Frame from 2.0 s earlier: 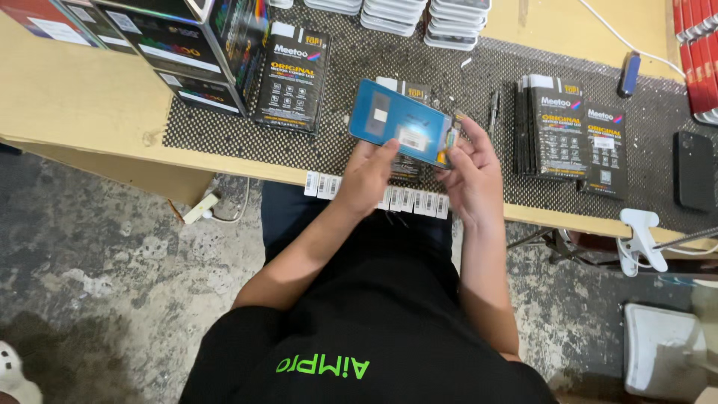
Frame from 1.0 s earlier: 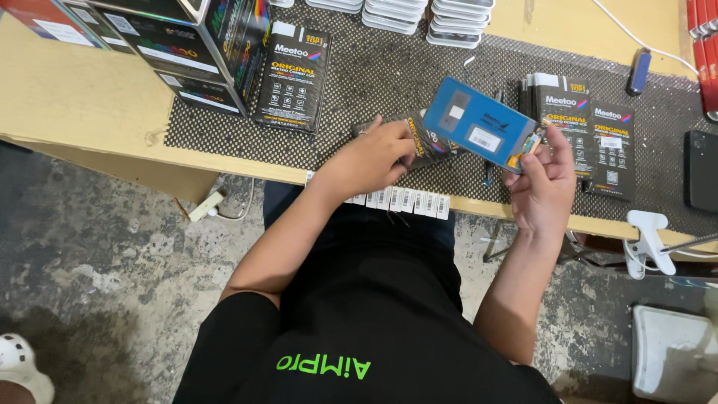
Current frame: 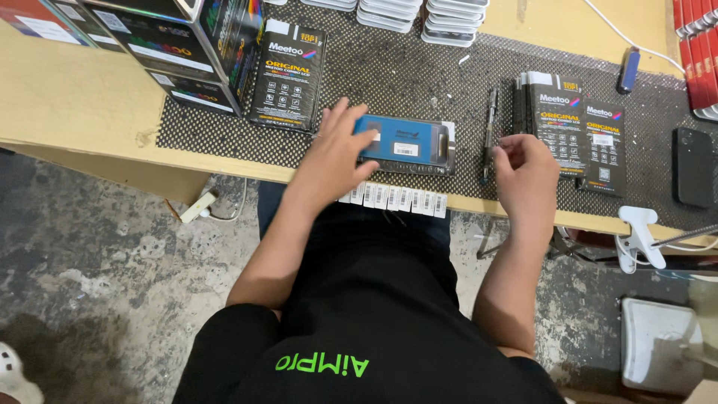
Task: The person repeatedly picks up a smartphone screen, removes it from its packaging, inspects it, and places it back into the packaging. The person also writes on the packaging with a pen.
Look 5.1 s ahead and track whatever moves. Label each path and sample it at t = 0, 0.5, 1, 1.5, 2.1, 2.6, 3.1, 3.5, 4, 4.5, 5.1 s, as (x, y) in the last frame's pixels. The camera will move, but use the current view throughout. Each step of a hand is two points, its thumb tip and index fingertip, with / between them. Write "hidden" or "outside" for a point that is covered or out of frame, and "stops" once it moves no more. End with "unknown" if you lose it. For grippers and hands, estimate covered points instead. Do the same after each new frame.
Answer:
black and clear pen: (488, 135) (481, 126) (475, 138) (459, 130) (470, 137) (470, 137) (471, 137) (471, 139) (496, 111) (458, 137) (458, 137)
left hand: (378, 175)/(376, 145) (397, 195)/(402, 162) (396, 195)/(401, 163) (398, 193)/(396, 163) (396, 194)/(396, 162) (396, 195)/(396, 162) (395, 196)/(396, 162) (395, 195)/(396, 162) (395, 193)/(396, 163) (374, 157)/(370, 136) (361, 158)/(357, 133)
right hand: (496, 157)/(500, 150) (482, 165)/(499, 145) (415, 149)/(413, 143) (416, 139)/(411, 143) (414, 159)/(422, 152) (413, 159)/(420, 153) (413, 158)/(422, 155) (413, 157)/(423, 152) (439, 137)/(450, 150) (480, 156)/(491, 130) (438, 172)/(448, 153)

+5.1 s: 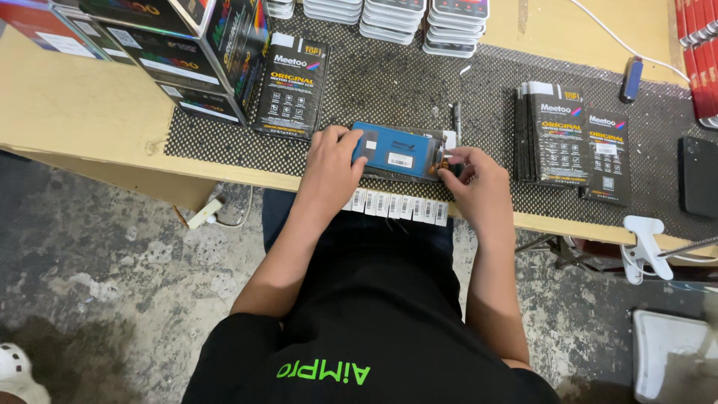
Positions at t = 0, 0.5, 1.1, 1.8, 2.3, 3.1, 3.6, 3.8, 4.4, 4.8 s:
blue phone screen: (398, 151) (402, 146) (463, 180) (552, 143) (549, 145) (576, 169) (564, 172) (560, 173) (519, 120) (495, 147)
black Meetoo screen package: (404, 160) (404, 160) (404, 160) (401, 160) (411, 158) (407, 224) (412, 234) (411, 236) (406, 221) (403, 222)
left hand: (364, 166)/(361, 141) (363, 161)/(361, 107) (454, 146)/(467, 85) (420, 200)/(430, 137) (421, 209)/(431, 128) (413, 216)/(444, 246) (421, 235)/(453, 232) (427, 236)/(451, 240) (401, 200)/(461, 214) (395, 199)/(457, 218)
right hand: (441, 180)/(451, 161) (445, 175)/(476, 138) (455, 247)/(445, 231) (510, 199)/(515, 196) (502, 204)/(506, 194) (499, 234)/(507, 217) (480, 226)/(490, 218) (480, 228)/(490, 221) (481, 189)/(459, 183) (461, 201)/(449, 186)

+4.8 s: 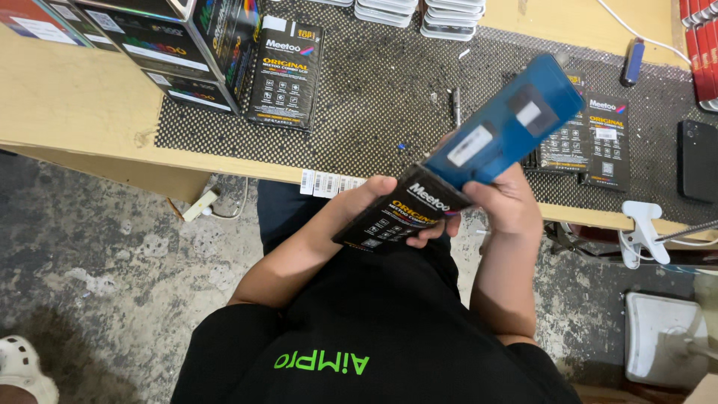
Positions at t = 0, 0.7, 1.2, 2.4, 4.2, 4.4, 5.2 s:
blue phone screen: (496, 132) (414, 189) hidden hidden hidden hidden hidden
black Meetoo screen package: (402, 211) (396, 208) (405, 146) (568, 111) stops
black Meetoo screen package: (285, 71) (285, 71) (285, 71) (285, 71) (326, 103) stops
left hand: (394, 188)/(457, 206) (368, 195)/(450, 180) (379, 227)/(424, 109) (435, 180)/(441, 149) (343, 141)/(315, 96) stops
right hand: (461, 189)/(449, 174) (458, 193)/(433, 140) (403, 267)/(422, 144) (586, 143)/(591, 132) unknown

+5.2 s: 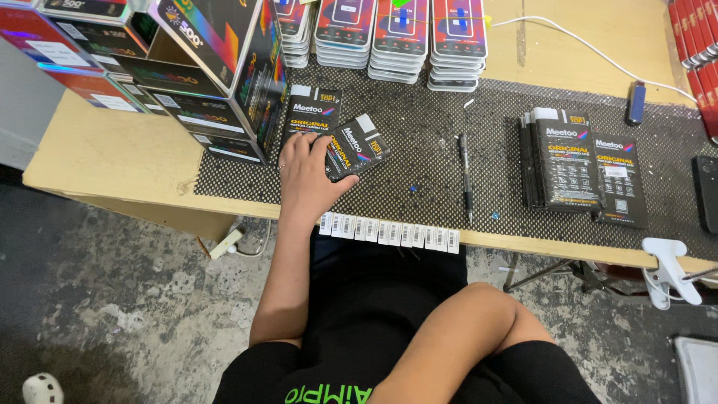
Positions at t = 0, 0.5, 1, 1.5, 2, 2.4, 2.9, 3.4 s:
black Meetoo screen package: (342, 154) (351, 160) (408, 184) (430, 196) (391, 169) (388, 136) (406, 164) (409, 169)
blue phone screen: hidden hidden hidden (495, 203) (539, 189) (543, 191) (532, 193) (492, 195)
left hand: (354, 187)/(329, 147) (363, 198)/(348, 148) (402, 218)/(405, 169) (417, 227)/(424, 178) (397, 208)/(387, 156) (408, 185)/(364, 134) (406, 221)/(404, 183) (444, 214)/(477, 200)

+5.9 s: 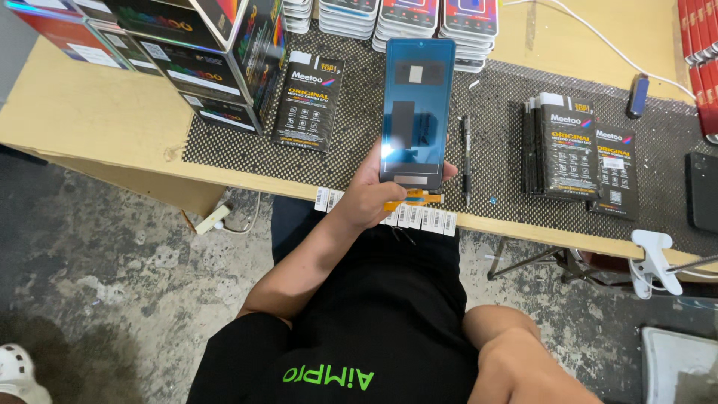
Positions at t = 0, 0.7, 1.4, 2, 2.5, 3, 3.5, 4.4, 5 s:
blue phone screen: (415, 114) (415, 94) (396, 88) (413, 100) (410, 99) (421, 107) (428, 108) (422, 106) (410, 101)
left hand: (409, 206)/(420, 143) (406, 203)/(420, 125) (396, 186)/(405, 111) (399, 199)/(417, 126) (397, 201)/(414, 126) (403, 190)/(425, 130) (411, 193)/(428, 129) (412, 175)/(421, 121) (393, 174)/(410, 127)
right hand: outside (466, 179)/(459, 167) (467, 179)/(454, 162) (460, 200)/(470, 193) (444, 207)/(410, 185) (421, 195)/(405, 196) (424, 200)/(413, 202) (409, 184)/(413, 204) (436, 185)/(413, 196)

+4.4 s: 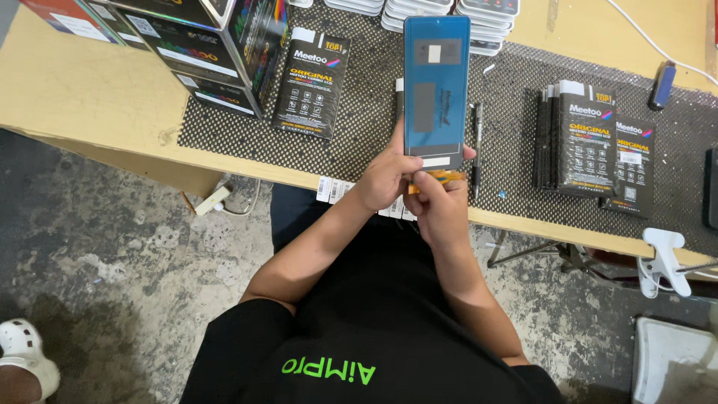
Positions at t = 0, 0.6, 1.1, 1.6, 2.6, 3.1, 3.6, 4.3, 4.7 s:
blue phone screen: (435, 95) (423, 90) (418, 88) (434, 96) (453, 126) (424, 106) (432, 108) (433, 110) (437, 111)
left hand: (422, 170)/(434, 112) (402, 169)/(422, 119) (391, 157)/(416, 115) (424, 194)/(428, 124) (448, 228)/(447, 163) (426, 210)/(418, 145) (431, 214)/(424, 148) stops
right hand: (417, 179)/(421, 199) (446, 181)/(422, 191) (425, 196)/(424, 187) (454, 184)/(436, 205) (467, 209)/(469, 228) (458, 219)/(497, 218) (458, 213)/(500, 220) (456, 214)/(501, 221) (462, 215)/(502, 222)

